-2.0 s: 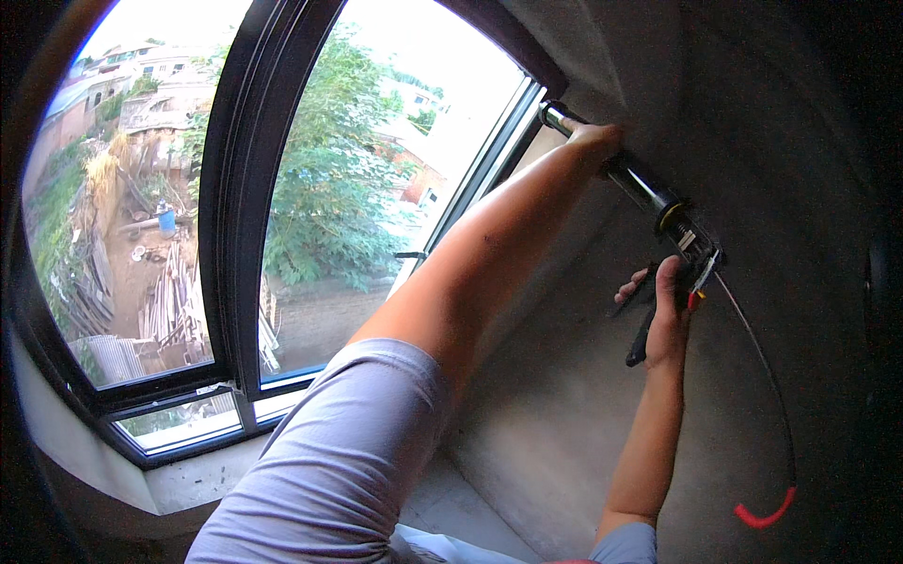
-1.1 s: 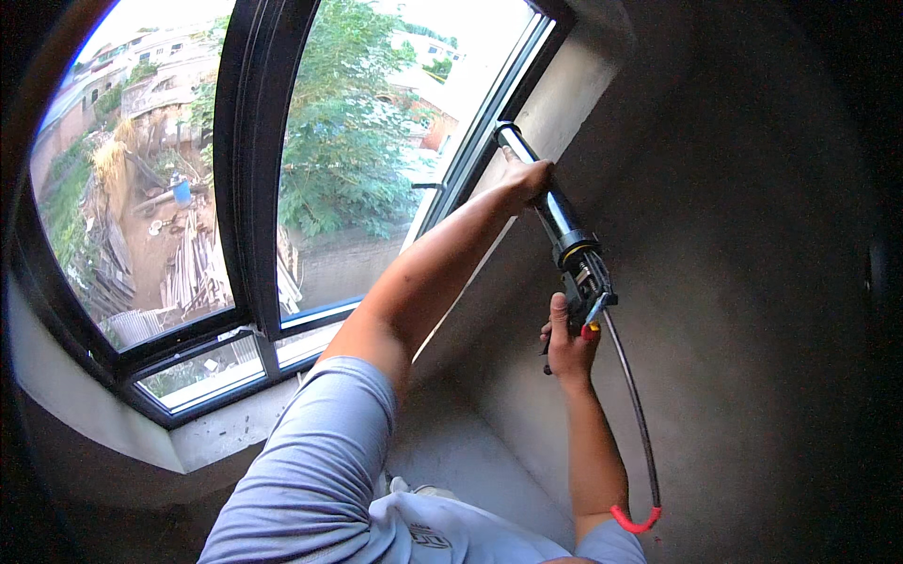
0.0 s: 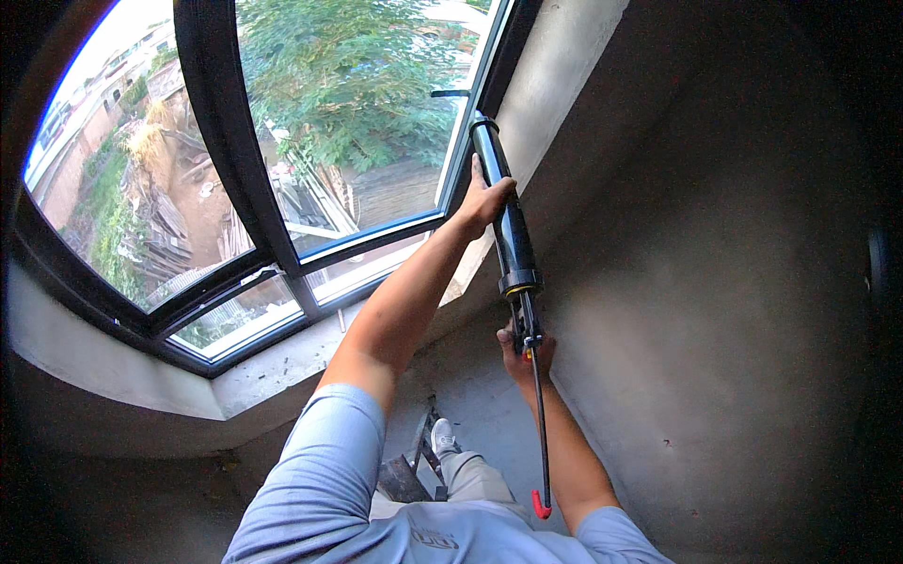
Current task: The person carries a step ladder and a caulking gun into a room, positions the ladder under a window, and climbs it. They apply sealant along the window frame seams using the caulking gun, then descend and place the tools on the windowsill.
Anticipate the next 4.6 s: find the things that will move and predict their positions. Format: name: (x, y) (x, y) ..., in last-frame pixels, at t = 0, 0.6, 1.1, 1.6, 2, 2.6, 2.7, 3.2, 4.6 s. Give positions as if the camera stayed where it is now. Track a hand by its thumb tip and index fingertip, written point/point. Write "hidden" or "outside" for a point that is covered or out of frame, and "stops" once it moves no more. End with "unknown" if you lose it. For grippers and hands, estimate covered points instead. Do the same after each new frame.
black caulking gun with red hook: (515, 261) (483, 289) (455, 328) (447, 346) (446, 347) (473, 330) (470, 333) (324, 382) outside
black-framed window sash: (360, 106) (360, 106) (360, 106) (360, 106) (360, 106) (360, 106) (360, 106) (360, 106) (410, 180)
left hand: (514, 183)/(472, 157) (488, 222)/(457, 198) (462, 268)/(438, 239) (453, 290)/(431, 262) (450, 292)/(431, 266) (465, 278)/(466, 281) (466, 290)/(468, 302) (337, 364)/(334, 371) (292, 551)/(256, 538)
right hand: (495, 331)/(513, 321) (466, 349)/(491, 341) (446, 376)/(464, 371) (443, 399)/(458, 386) (439, 406)/(461, 378) (491, 391)/(502, 357) (485, 391)/(495, 360) (498, 174)/(492, 173) (580, 270)/(587, 232)

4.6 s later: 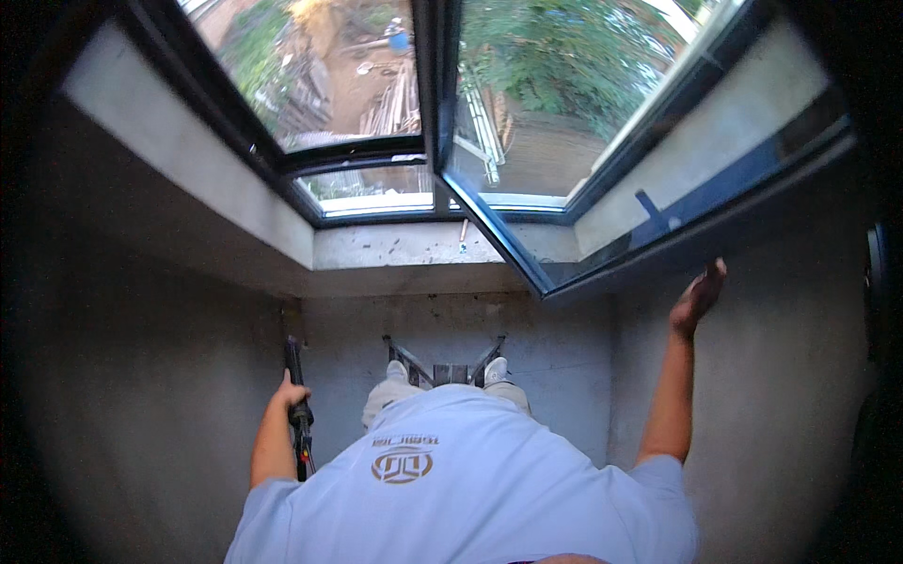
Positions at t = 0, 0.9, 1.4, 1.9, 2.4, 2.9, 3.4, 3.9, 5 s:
black caulking gun with red hook: (299, 409) (369, 445) (376, 452) (392, 459) (385, 462) (385, 459) (374, 435) (335, 402) (424, 285)
black-framed window sash: (621, 141) (450, 147) (331, 46) (348, 17) (351, 21) (354, 21) (342, 42) stops
left hand: (310, 394)/(284, 368) (366, 429)/(334, 421) (372, 438)/(339, 432) (390, 445)/(358, 441) (384, 450)/(350, 446) (384, 445)/(350, 437) (374, 423)/(346, 415) (329, 380)/(325, 377) (309, 233)/(345, 238)
right hand: (694, 287)/(713, 262) (440, 309)/(449, 278) (255, 166)/(265, 140) (243, 87)/(262, 63) (247, 64)/(273, 49) (254, 47)/(272, 44) (466, 324)/(451, 299) (451, 366)/(453, 345) (489, 350)/(495, 346)

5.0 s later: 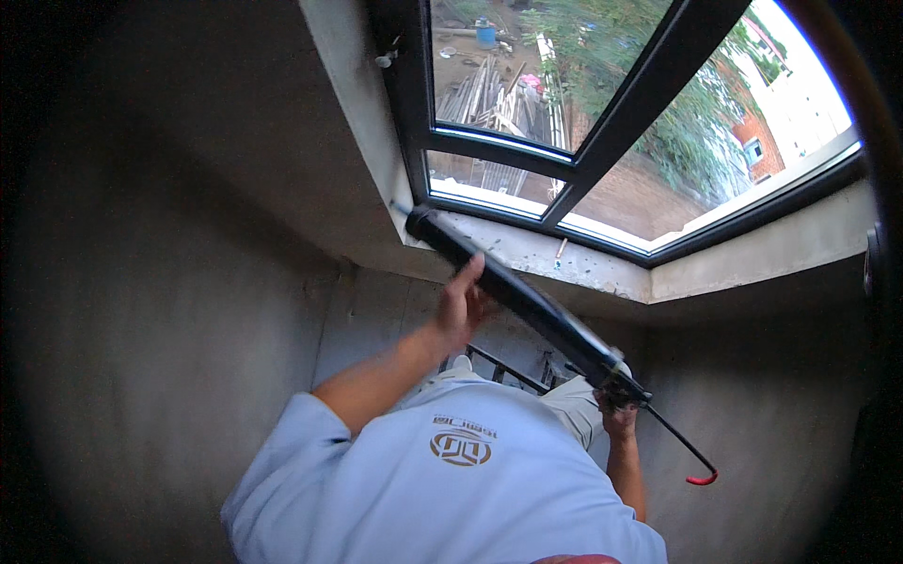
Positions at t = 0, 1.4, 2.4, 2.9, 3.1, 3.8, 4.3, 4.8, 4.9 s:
black caulking gun with red hook: (564, 331) outside hidden hidden outside (665, 2) (659, 17) (655, 32) (658, 37)
right hand: (591, 393)/(597, 390) (746, 56)/(687, 27) (757, 14)/outside (757, 32)/(693, 27) (726, 49)/(675, 57) (714, 80)/(682, 101) (715, 106)/(660, 94) (703, 120)/(664, 118) (699, 122)/(664, 122)

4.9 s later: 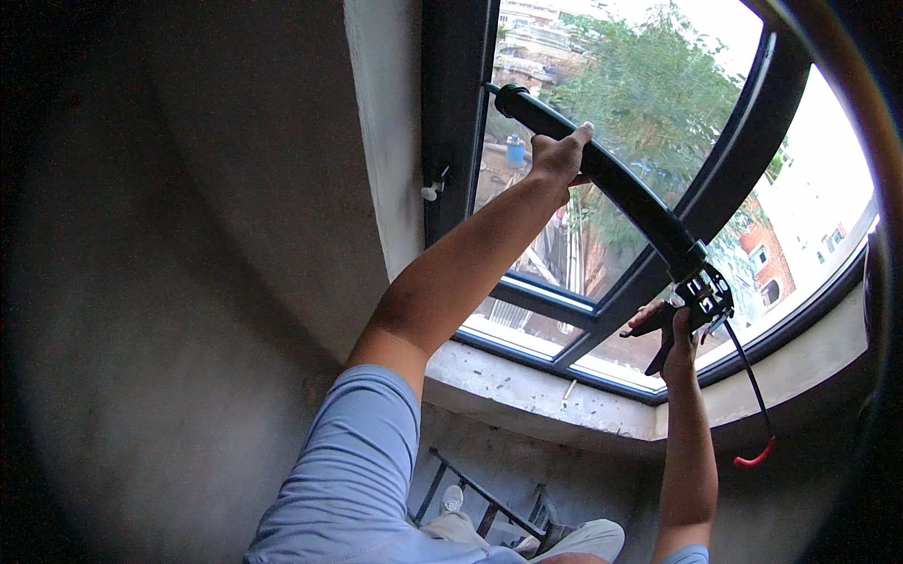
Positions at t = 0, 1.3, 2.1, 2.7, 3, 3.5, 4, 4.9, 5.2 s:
black caulking gun with red hook: (660, 228) (544, 345) (533, 361) (530, 350) (508, 313) (519, 311) (564, 325) (573, 360) (569, 372)
left hand: (587, 128)/(578, 143) (508, 288)/(503, 292) (499, 311)/(493, 309) (490, 295)/(492, 298) (468, 276)/(478, 279) (486, 279)/(495, 284) (528, 290)/(536, 295) (563, 317)/(565, 323) (564, 329)/(567, 340)
right hand: (681, 312)/(654, 307) (554, 392)/(554, 395) (541, 400)/(542, 403) (534, 395)/(542, 385) (505, 356)/(523, 345) (507, 352)/(528, 345) (554, 367)/(580, 364) (565, 407)/(565, 410) (554, 414)/(552, 418)

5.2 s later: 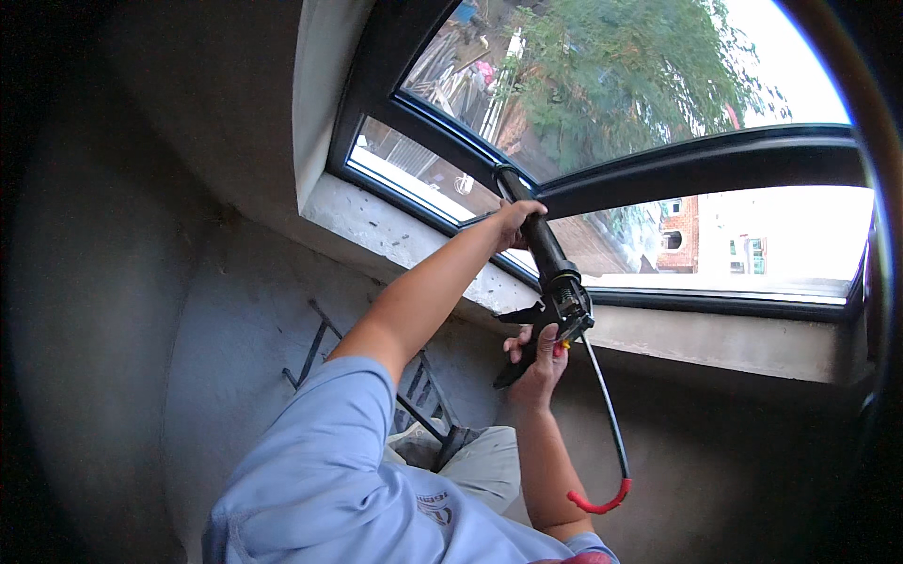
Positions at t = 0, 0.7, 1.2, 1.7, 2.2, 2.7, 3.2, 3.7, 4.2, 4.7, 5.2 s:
black caulking gun with red hook: (555, 268) (446, 218) (410, 221) (373, 294) (327, 345) (446, 362) (428, 366) (401, 351) (423, 241) (433, 253) (472, 255)
dark metal step ladder: (420, 409) (420, 409) (420, 409) (420, 409) (420, 409) (478, 438) (469, 438) (453, 430) stops
left hand: (545, 209)/(540, 222) (493, 203)/(483, 214) (443, 217)/(444, 207) (385, 298)/(384, 283) (336, 361)/(334, 336) (441, 391)/(437, 345) (421, 391)/(410, 347) (395, 381)/(377, 337) (424, 268)/(406, 233) (420, 281)/(406, 244) (462, 289)/(446, 252)
right hand: (552, 329)/(538, 330) (428, 308)/(457, 274) (456, 419)/(481, 417) (448, 453)/(445, 464) (437, 453)/(443, 462) (433, 438)/(438, 452) (435, 436)/(440, 450) (440, 439)/(445, 451) (456, 428)/(452, 439) stops

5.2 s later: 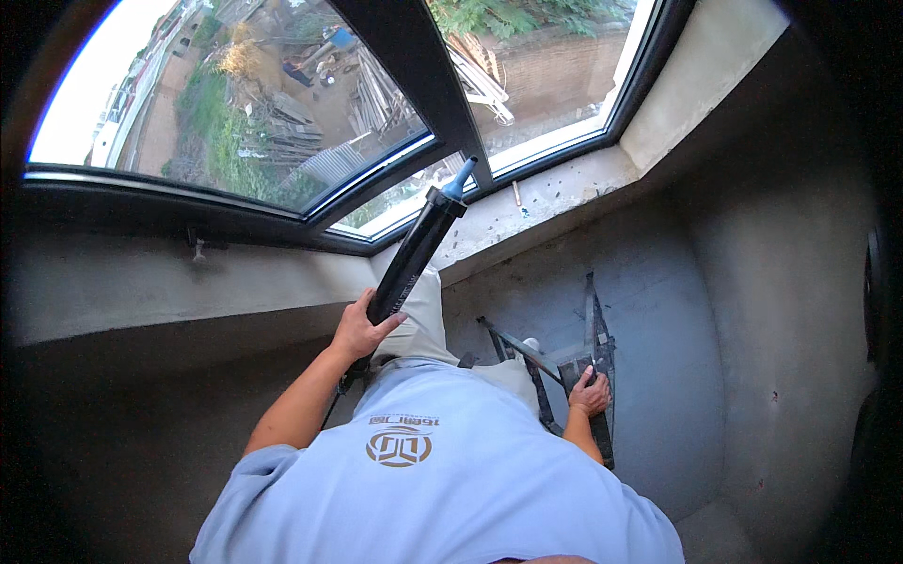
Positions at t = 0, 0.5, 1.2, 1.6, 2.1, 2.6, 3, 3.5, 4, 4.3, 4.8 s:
black caulking gun with red hook: (395, 285) (405, 295) (245, 184) (194, 210) (147, 210) (133, 196) (128, 194) (130, 213) (139, 213) (148, 199) (202, 117)
left hand: (401, 320)/(383, 300) (410, 333)/(401, 313) (277, 228)/(279, 185) (106, 214)/(160, 151) (62, 212)/(89, 169) (56, 197)/(74, 152) (54, 196)/(68, 156) (65, 200)/(73, 163) (67, 195)/(80, 154) (70, 170)/(90, 133) (112, 58)/(154, 20)
right hand: (587, 367)/(594, 377) (585, 359)/(593, 366) (526, 261)/(548, 221) (413, 223)/(380, 188) (272, 193)/(195, 173) (220, 179)/(150, 161) (215, 168)/(146, 156) (209, 205)/(160, 190) (230, 210)/(199, 195) (250, 199)/(241, 186) (335, 157)/(350, 146)

